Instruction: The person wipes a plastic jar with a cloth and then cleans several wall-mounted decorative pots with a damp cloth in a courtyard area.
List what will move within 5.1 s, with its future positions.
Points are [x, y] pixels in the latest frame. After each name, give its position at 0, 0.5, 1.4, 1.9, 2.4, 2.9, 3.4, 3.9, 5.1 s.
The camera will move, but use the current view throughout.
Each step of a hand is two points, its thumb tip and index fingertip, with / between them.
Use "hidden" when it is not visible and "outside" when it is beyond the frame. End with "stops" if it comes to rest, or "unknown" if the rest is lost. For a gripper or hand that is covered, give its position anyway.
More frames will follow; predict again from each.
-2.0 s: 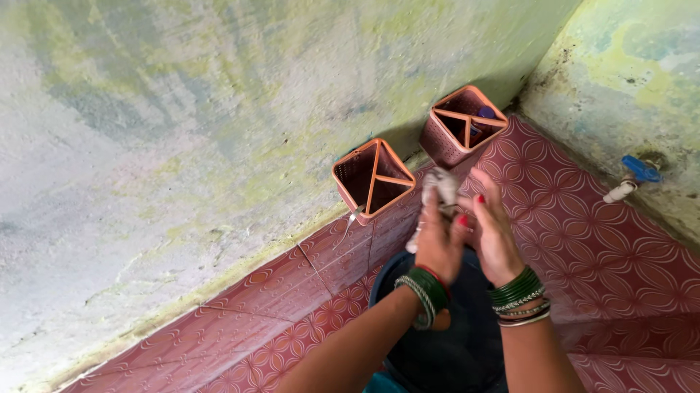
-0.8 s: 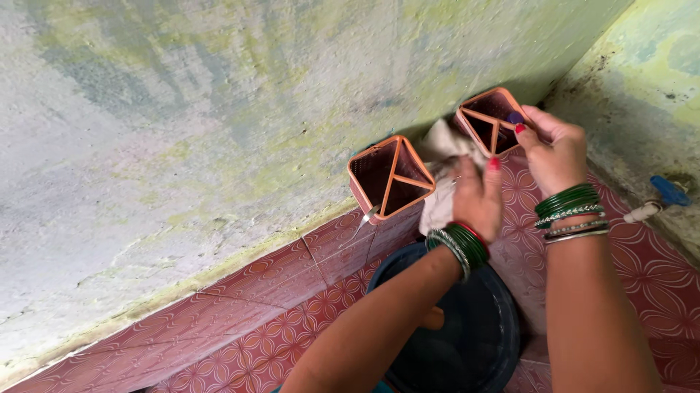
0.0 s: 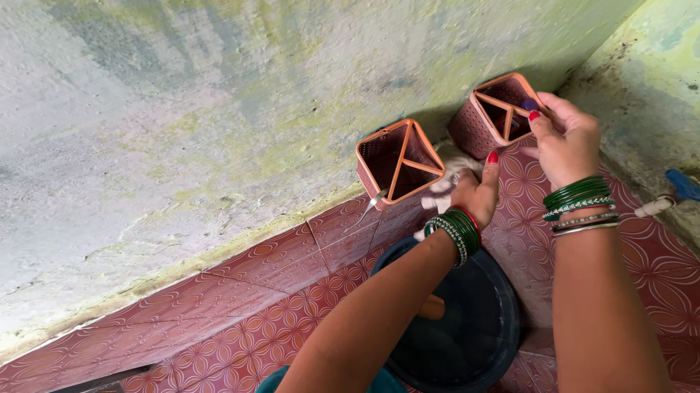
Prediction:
off-white cleaning cloth: [451, 175] [504, 183] [543, 109] [546, 115] [507, 212] [512, 189] [544, 140] [538, 139] [466, 222]
left hand: [495, 160]/[476, 178] [551, 210]/[528, 207] [514, 144]/[508, 141] [512, 146]/[508, 141] [515, 149]/[508, 141] [515, 150]/[510, 142] [523, 148]/[509, 140] [521, 148]/[509, 141] [511, 152]/[509, 138]
right hand: [534, 117]/[535, 95] [538, 191]/[513, 172] [567, 113]/[550, 93] [559, 101]/[542, 90] [525, 125]/[519, 114] [512, 141]/[502, 136] [519, 150]/[531, 145] [524, 139]/[531, 138] [484, 155]/[505, 146]

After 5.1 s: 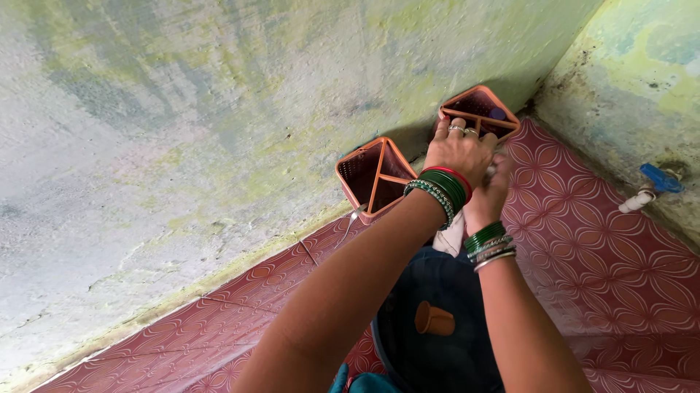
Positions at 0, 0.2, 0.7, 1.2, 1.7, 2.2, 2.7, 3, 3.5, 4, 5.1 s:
off-white cleaning cloth: [452, 229] [455, 238] [448, 191] [444, 157] [422, 188] [432, 158] [464, 188] [465, 207] [433, 191] [418, 195] [407, 200]
left hand: [484, 159]/[481, 146] [479, 160]/[479, 146] [464, 219]/[442, 186] [464, 184]/[438, 127] [455, 187]/[428, 135] [459, 190]/[429, 139] [466, 211]/[441, 177] [461, 231]/[464, 177] [382, 237]/[386, 206] [372, 218]/[375, 212] [371, 215]/[373, 210]
right hand: [461, 164]/[480, 154] [465, 184]/[474, 171] [487, 193]/[470, 182] [502, 123]/[505, 103] [499, 125]/[501, 105] [499, 128]/[502, 107] [501, 125]/[505, 102] [488, 204]/[477, 189] [448, 167]/[447, 145] [423, 170]/[415, 154] [429, 189]/[408, 173]

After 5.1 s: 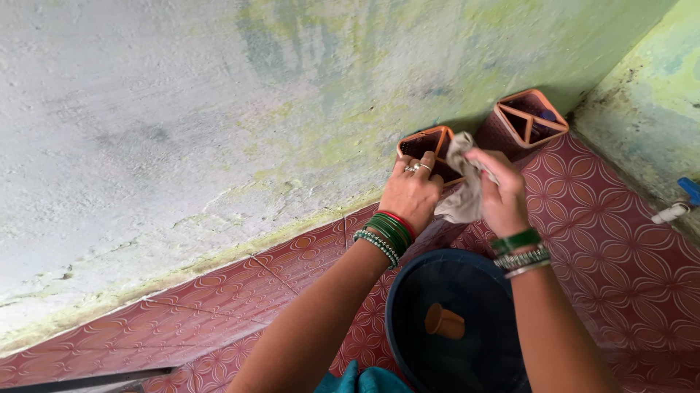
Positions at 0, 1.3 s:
off-white cleaning cloth: [465, 180] [495, 189]
left hand: [430, 190]/[432, 187] [433, 199]/[432, 172]
right hand: [486, 172]/[469, 155] [504, 177]/[510, 152]

